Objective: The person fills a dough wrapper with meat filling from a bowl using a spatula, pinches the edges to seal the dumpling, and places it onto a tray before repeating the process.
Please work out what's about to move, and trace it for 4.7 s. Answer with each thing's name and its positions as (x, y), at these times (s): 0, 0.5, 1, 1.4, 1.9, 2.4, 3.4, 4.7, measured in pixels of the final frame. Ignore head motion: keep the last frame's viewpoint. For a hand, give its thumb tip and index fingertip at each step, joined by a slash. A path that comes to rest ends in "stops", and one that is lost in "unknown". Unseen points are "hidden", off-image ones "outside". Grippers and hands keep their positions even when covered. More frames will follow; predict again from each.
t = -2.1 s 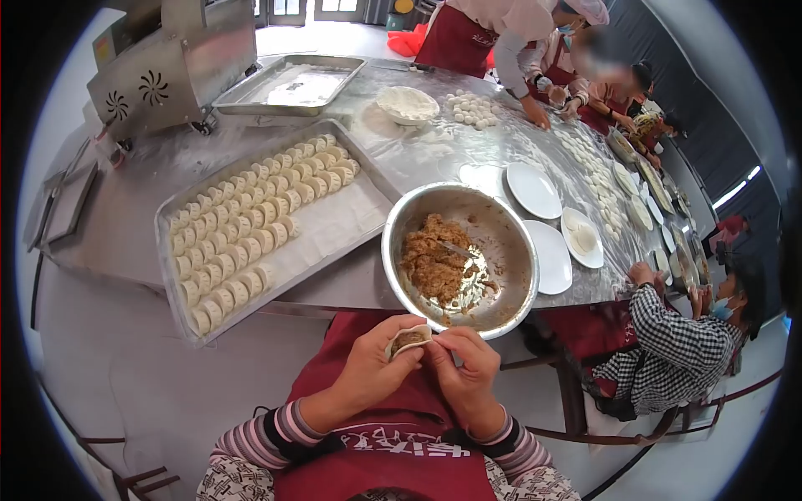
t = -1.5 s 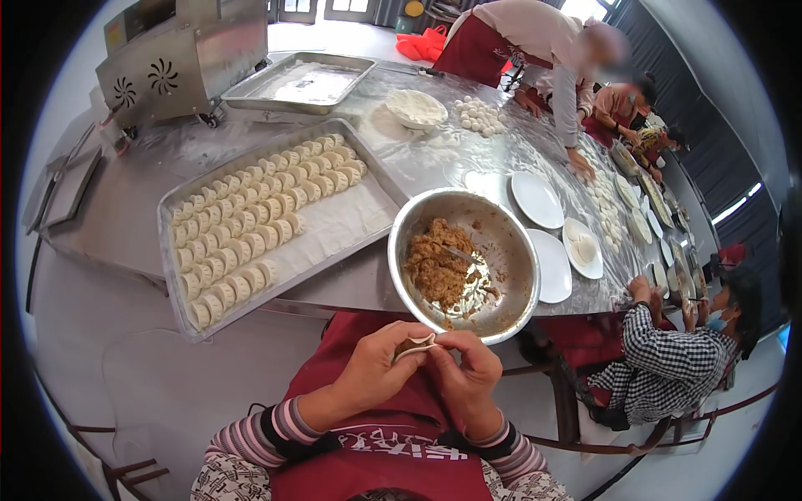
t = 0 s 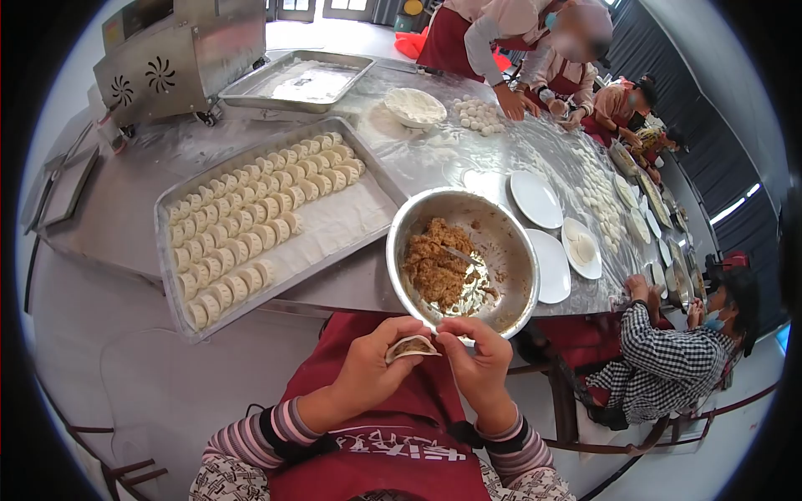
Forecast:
left hand: (419, 355)/(422, 329) (418, 355)/(424, 327) (414, 348)/(414, 322) (412, 347)/(419, 321) (407, 345)/(411, 316) (410, 354)/(425, 329) (404, 357)/(426, 322) (416, 355)/(427, 340)
right hand: (440, 339)/(447, 323) (428, 348)/(435, 338) (425, 351)/(437, 339) (425, 348)/(433, 336) (424, 346)/(434, 334) (425, 350)/(434, 344) (422, 351)/(427, 346) (397, 358)/(394, 339)

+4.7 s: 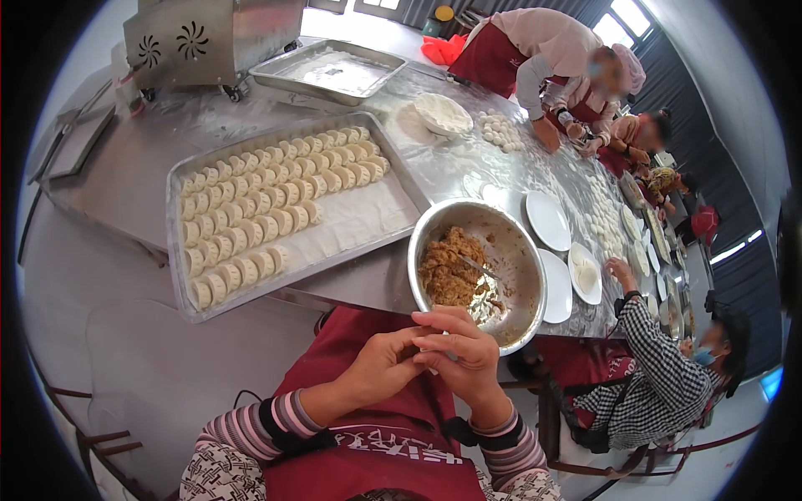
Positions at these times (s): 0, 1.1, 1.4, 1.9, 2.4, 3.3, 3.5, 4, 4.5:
meat-filled dumpling: hidden (414, 343) (414, 340) (413, 337) (406, 330) (441, 349) (446, 352) (439, 357) (429, 363)
left hand: (432, 359)/(444, 345) (426, 347)/(434, 328) (435, 350)/(439, 330) (422, 342)/(432, 325) (419, 338)/(422, 316) (468, 360)/(460, 333) (467, 363)/(462, 338) (444, 375)/(459, 345) (429, 355)/(452, 345)
right hand: (415, 361)/(417, 342) (420, 347)/(416, 327) (420, 348)/(418, 331) (419, 338)/(417, 329) (422, 333)/(421, 316) (454, 352)/(455, 332) (457, 353)/(454, 341) (453, 359)/(449, 351) (440, 361)/(433, 352)

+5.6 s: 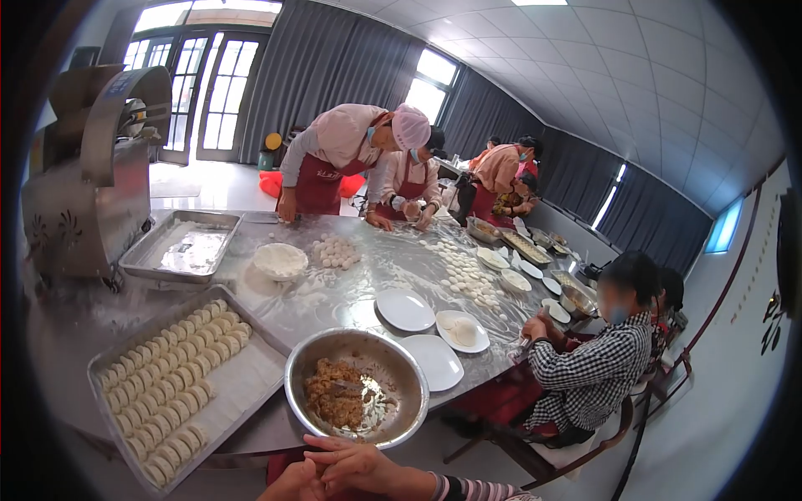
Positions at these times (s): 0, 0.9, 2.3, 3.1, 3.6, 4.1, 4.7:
meat-filled dumpling: hidden hidden (329, 471) (329, 462) (327, 461) (328, 456) (307, 456)
left hand: (312, 463)/(345, 460) (301, 458)/(338, 456) (312, 457)/(340, 446) (315, 449)/(338, 438) (312, 449)/(336, 437) (310, 449)/(334, 434) (272, 448)/(306, 435)
right hand: (332, 489)/(320, 479) (326, 487)/(331, 487) (334, 469)/(323, 463) (337, 455)/(328, 449) (335, 454)/(328, 443) (341, 448)/(335, 438) (325, 458)/(322, 444)

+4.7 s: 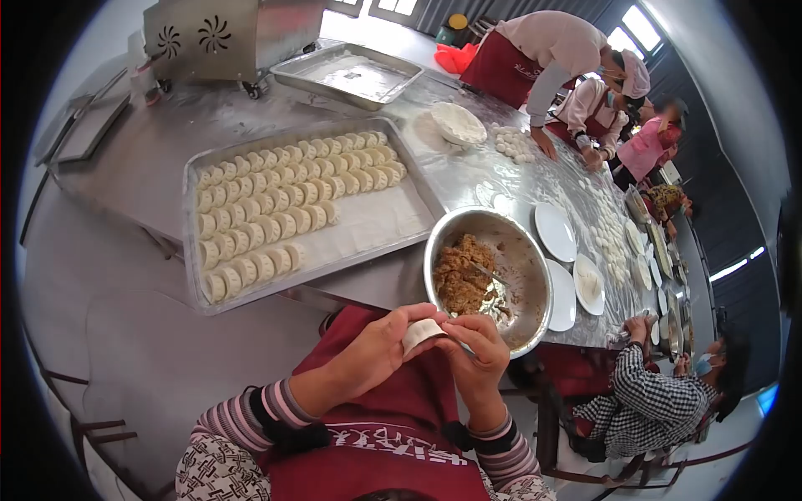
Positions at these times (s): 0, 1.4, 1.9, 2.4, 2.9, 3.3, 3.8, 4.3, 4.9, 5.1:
meat-filled dumpling: (422, 333) (341, 347) (323, 243) (314, 252) (311, 252) (309, 251) (309, 251) hidden hidden hidden
left hand: (398, 309)/(438, 310) (314, 294)/(370, 313) (279, 295)/(328, 316) (285, 311)/(319, 322) (289, 311)/(319, 323) (305, 321)/(332, 329) (368, 325)/(389, 331) (463, 324)/(470, 331) (473, 307)/(473, 312) (476, 302)/(474, 304)
right hand: (437, 343)/(448, 326) (349, 353)/(335, 328) (322, 251)/(319, 234) (310, 242)/(317, 237) (307, 243)/(314, 241) (314, 268)/(318, 249) (490, 345)/(495, 332) (570, 339)/(575, 335) (591, 281)/(596, 273) (589, 285)/(588, 277)

